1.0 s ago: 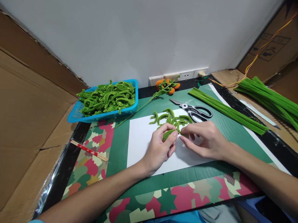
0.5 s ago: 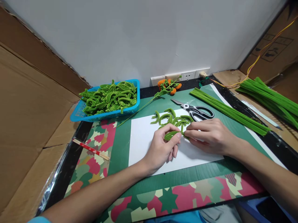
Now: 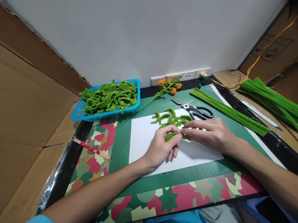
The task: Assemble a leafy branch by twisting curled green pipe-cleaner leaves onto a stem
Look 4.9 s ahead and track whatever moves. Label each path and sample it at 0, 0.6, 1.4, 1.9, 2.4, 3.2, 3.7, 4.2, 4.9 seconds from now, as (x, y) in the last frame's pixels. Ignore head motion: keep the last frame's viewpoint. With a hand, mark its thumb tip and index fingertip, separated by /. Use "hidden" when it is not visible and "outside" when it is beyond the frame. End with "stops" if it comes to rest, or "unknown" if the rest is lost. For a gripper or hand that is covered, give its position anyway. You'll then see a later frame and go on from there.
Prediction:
green pipe-cleaner leaf: (172, 136) (171, 137) (171, 134) (175, 137) (180, 136) (173, 130) (171, 131) (172, 132) (176, 131)
left hand: (184, 133)/(181, 138) (186, 136)/(180, 137) (183, 132)/(181, 134) (179, 137)/(182, 142) (186, 130)/(179, 140) (182, 129)/(180, 132) (188, 132)/(181, 136) (182, 134)/(183, 134) (186, 129)/(180, 136)
right hand: (189, 132)/(184, 133) (189, 133)/(183, 137) (181, 132)/(185, 137) (183, 135)/(191, 139) (191, 132)/(183, 134) (189, 132)/(184, 134) (189, 135)/(183, 135) (183, 133)/(186, 138) (189, 130)/(183, 132)

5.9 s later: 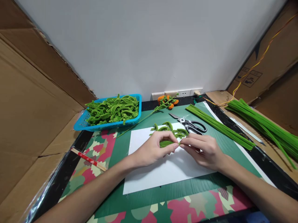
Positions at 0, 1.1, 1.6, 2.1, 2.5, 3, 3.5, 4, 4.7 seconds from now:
green pipe-cleaner leaf: (168, 144) (176, 143) (177, 146) (175, 147) (171, 147) (178, 142) (177, 146) (178, 148) (179, 150)
left hand: (181, 145)/(178, 147) (180, 145)/(178, 151) (183, 148)/(178, 155) (171, 151)/(176, 149) (180, 147)/(177, 156) (183, 145)/(185, 157) (186, 149)/(183, 162) (189, 153)/(181, 168) (187, 153)/(176, 170)
right hand: (184, 145)/(179, 146) (185, 142)/(180, 142) (184, 147)/(181, 148) (175, 146)/(178, 153) (177, 146)/(182, 148) (179, 136)/(182, 139) (177, 142)/(179, 141) (178, 139)/(179, 144) (180, 150)/(179, 149)

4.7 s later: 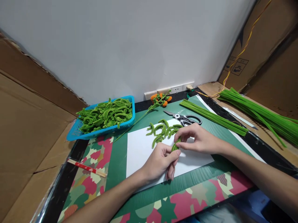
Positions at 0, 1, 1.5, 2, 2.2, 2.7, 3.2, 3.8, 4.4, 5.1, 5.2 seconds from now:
green pipe-cleaner leaf: (176, 146) (174, 144) (174, 142) (175, 142) (171, 139) stops
left hand: (183, 148)/(175, 167) (178, 143)/(177, 153) (176, 140)/(174, 142) (172, 137)/(170, 140) (172, 137)/(170, 140) (168, 135)/(167, 143) (169, 135)/(168, 138) (177, 142)/(172, 137) (174, 139)/(170, 137) stops
right hand: (176, 146)/(175, 145) (186, 144)/(181, 149) (182, 144)/(179, 147) (176, 145)/(176, 147) (175, 144)/(176, 145) (176, 146)/(179, 145) (176, 144)/(170, 135) (176, 142)/(174, 143) (174, 142)/(176, 142) (176, 143)/(179, 144) (176, 144)/(178, 144)

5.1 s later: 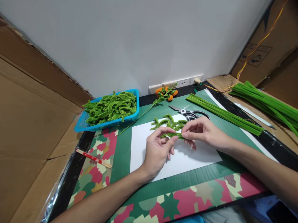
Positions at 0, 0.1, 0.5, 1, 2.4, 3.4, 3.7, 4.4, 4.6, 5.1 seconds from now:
green pipe-cleaner leaf: (174, 135) (174, 135) (174, 133) (179, 132) (180, 140) (181, 140) (182, 138) stops
left hand: (180, 136)/(174, 133) (180, 136)/(174, 134) (178, 134)/(176, 130) (179, 135)/(176, 132) (187, 145)/(184, 142) (189, 147)/(184, 153) (188, 144)/(182, 155) (184, 143)/(179, 151) (183, 142)/(177, 153) (183, 141)/(175, 152)
right hand: (182, 140)/(184, 141) (182, 140)/(183, 140) (181, 138)/(183, 138) (183, 129)/(182, 129) (184, 137)/(174, 137) (186, 137)/(176, 136) (188, 135)/(176, 133) (188, 133)/(176, 127) (189, 132)/(176, 127) (186, 134)/(176, 129)

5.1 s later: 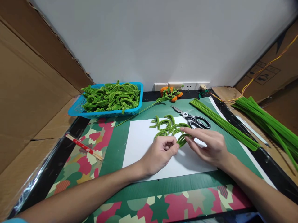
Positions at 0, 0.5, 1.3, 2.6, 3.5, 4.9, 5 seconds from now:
green pipe-cleaner leaf: (183, 139) (183, 137) (184, 139) (181, 130) (184, 136) (185, 130) (182, 137)
left hand: (184, 144)/(173, 154) (183, 142)/(174, 153) (183, 143)/(175, 153) (177, 139)/(168, 149) (184, 169)/(177, 178) (187, 176)/(178, 182) (187, 176)/(179, 182)
right hand: (188, 138)/(180, 130) (191, 136)/(180, 130) (185, 138)/(179, 137) (190, 130)/(185, 129) (189, 134)/(187, 137) (189, 131)/(190, 134) (185, 137)/(187, 140)

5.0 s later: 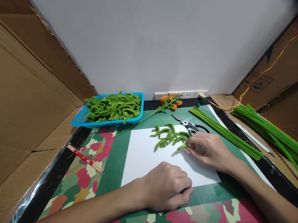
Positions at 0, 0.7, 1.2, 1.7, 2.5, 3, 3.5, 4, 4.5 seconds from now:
straight green pipe cleaner: hidden hidden hidden hidden hidden hidden (230, 109) (195, 146) (205, 139)
left hand: (191, 189)/(182, 196) (190, 188)/(181, 195) (190, 188)/(181, 195) (190, 188)/(181, 195) (190, 185)/(182, 194) (187, 181)/(180, 190) (188, 180)/(181, 188) (183, 161)/(178, 157) (186, 156)/(182, 161)
right hand: (187, 146)/(189, 149) (210, 124)/(211, 125) (208, 125)/(212, 126) (209, 124)/(212, 127) (209, 122)/(211, 126) (207, 121)/(213, 126) (226, 109)/(215, 116) (188, 150)/(188, 132) (203, 128)/(200, 129)

